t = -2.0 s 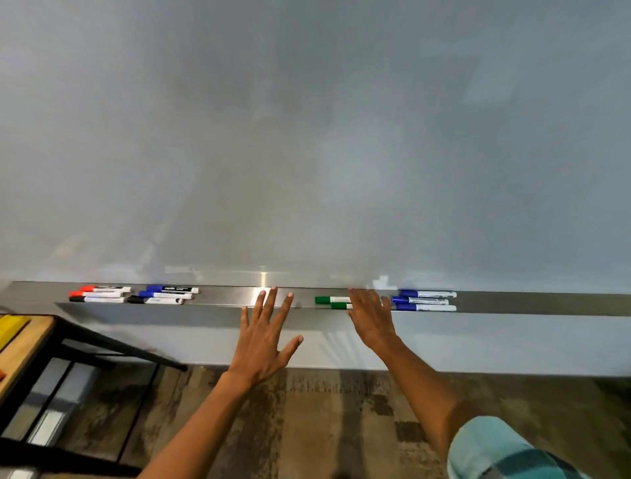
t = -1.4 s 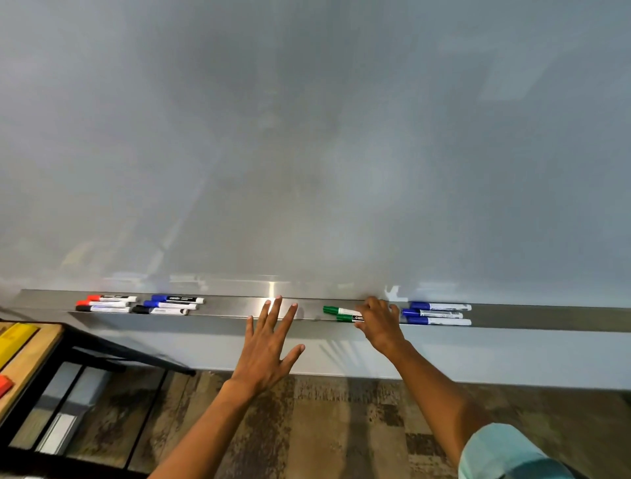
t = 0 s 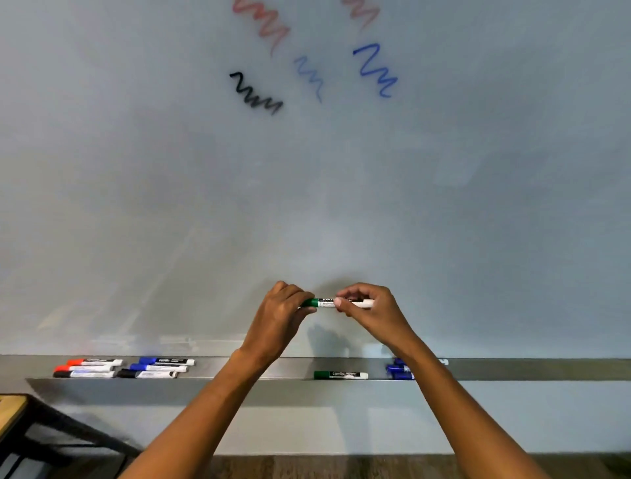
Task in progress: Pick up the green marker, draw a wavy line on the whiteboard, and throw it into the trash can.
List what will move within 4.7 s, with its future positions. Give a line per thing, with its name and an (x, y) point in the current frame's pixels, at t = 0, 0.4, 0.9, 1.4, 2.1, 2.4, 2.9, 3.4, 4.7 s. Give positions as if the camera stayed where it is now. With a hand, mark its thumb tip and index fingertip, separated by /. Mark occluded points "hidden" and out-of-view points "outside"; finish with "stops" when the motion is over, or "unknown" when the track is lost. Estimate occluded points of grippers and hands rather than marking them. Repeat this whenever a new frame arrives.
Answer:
green-capped white marker: (338, 303) (345, 267) (340, 258) (393, 172) (303, 164) (305, 181) (345, 201) (353, 242) (348, 264)
left hand: (313, 304)/(310, 296) (318, 277)/(314, 273) (302, 259)/(304, 260) (225, 217)/(228, 216) (227, 162)/(225, 160) (232, 160)/(230, 158) (258, 184)/(255, 182) (292, 235)/(286, 229) (316, 258)/(313, 249)
right hand: (336, 300)/(336, 297) (329, 265)/(321, 268) (316, 260)/(310, 254) (346, 166)/(351, 146) (295, 152)/(294, 140) (303, 169)/(305, 155) (335, 190)/(335, 179) (342, 245)/(342, 236) (348, 272)/(341, 262)

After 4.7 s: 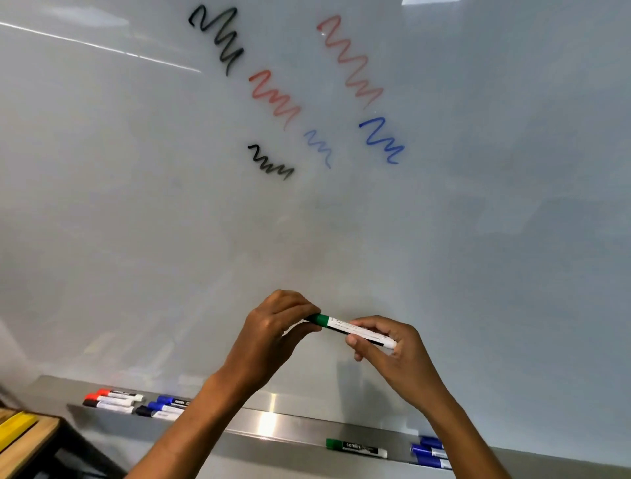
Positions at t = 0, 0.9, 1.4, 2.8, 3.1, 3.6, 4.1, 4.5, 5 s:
green-capped white marker: (352, 330) (199, 338) outside hidden hidden hidden hidden hidden hidden
left hand: (318, 321)/(317, 309) (155, 373)/(109, 322) outside outside outside outside (20, 475)/outside (170, 451)/(159, 395) (284, 455)/(272, 401)
right hand: (348, 339)/(344, 327) (212, 354)/(209, 335) outside outside outside outside (31, 470)/(79, 402) (187, 439)/(220, 384) (339, 451)/(349, 412)

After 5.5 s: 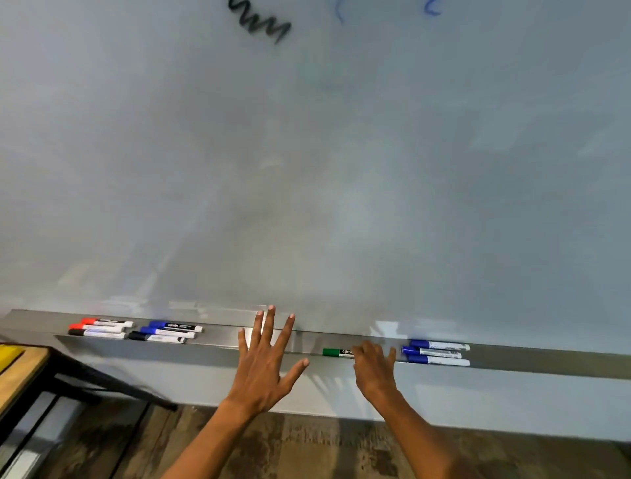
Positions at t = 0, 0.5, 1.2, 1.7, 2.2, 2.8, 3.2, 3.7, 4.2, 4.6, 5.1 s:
green-capped white marker: (350, 354) (343, 333) (339, 254) (336, 222) (418, 117) (305, 120) (331, 140) (371, 162) (335, 225) (336, 240) (330, 248)
left hand: (307, 357)/(290, 314) (305, 339)/(298, 308) (311, 270)/(302, 264) (296, 246)/(303, 251) (259, 174)/(263, 179) (214, 152)/(216, 137) (223, 156)/(226, 142) (242, 172)/(246, 161) (279, 213)/(285, 200) (292, 232)/(293, 221) (281, 243)/(279, 233)
right hand: (359, 366)/(354, 346) (340, 333)/(338, 326) (324, 249)/(318, 254) (343, 199)/(323, 217) (381, 103)/(380, 94) (302, 97)/(306, 82) (314, 126)/(318, 110) (362, 144)/(364, 131) (317, 226)/(320, 214) (315, 244)/(314, 230) (312, 247)/(308, 242)

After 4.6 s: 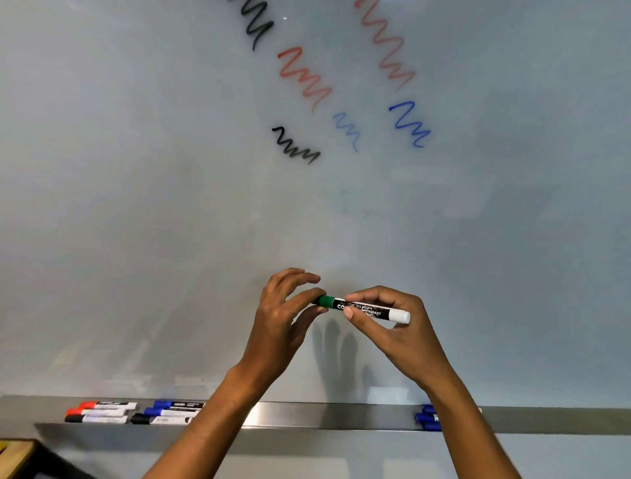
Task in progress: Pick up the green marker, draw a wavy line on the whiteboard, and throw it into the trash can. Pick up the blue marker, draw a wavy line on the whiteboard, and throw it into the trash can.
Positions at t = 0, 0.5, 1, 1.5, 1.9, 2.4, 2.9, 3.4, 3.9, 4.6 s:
green-capped white marker: (363, 309) (358, 316) (279, 346) (76, 410) outside outside outside hidden hidden hidden
left hand: (322, 303)/(321, 293) (314, 313)/(309, 304) (238, 350)/(231, 337) (9, 470)/outside outside outside unknown
right hand: (349, 313)/(346, 302) (345, 316)/(340, 311) (290, 352)/(283, 340) (98, 419)/(99, 398) outside outside outside outside outside outside

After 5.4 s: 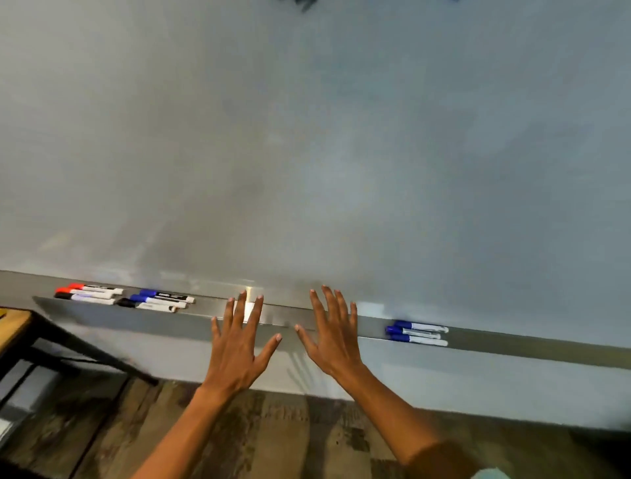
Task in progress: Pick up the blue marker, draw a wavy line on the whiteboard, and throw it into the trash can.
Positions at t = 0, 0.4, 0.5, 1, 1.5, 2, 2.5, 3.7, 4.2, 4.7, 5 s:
blue-capped white marker: (419, 340) (419, 340) (419, 340) (419, 340) (404, 334) (338, 289) (333, 238) outside outside outside outside
left hand: (282, 336)/(262, 296) (348, 336)/(336, 299) (358, 336)/(346, 300) (363, 331)/(352, 296) (354, 327)/(346, 289) (309, 292)/(317, 273) (301, 243)/(306, 234) outside outside (410, 6)/outside (405, 49)/(400, 33)
right hand: (301, 324)/(318, 293) (396, 347)/(407, 334) (406, 354)/(414, 339) (420, 350)/(412, 332) (409, 354)/(404, 344) (327, 284)/(328, 276) (355, 228)/(345, 234) outside outside outside outside

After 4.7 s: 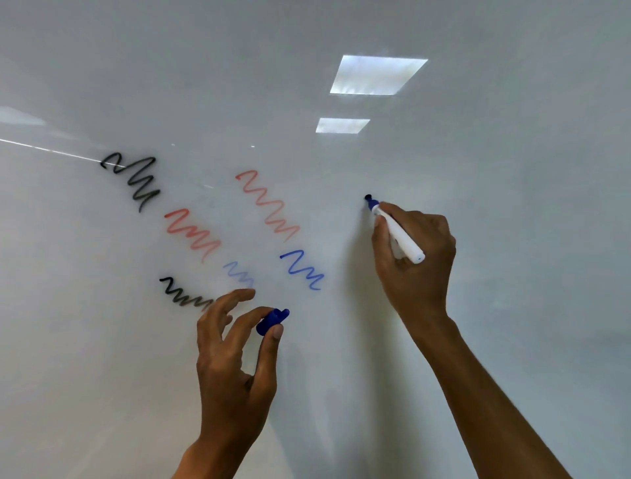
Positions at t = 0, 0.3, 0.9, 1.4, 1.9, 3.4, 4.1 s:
blue-capped white marker: (395, 230) (408, 292) (338, 404) (346, 430) (327, 462) hidden hidden
left hand: (276, 325)/(272, 309) (280, 353)/(277, 334) (284, 406)/(286, 387) (288, 426)/(295, 416) (277, 471)/(276, 438) unknown
right hand: (387, 217)/(382, 207) (378, 292)/(377, 286) (326, 413)/(320, 406) (332, 446)/(326, 417) (334, 472)/(320, 457) unknown

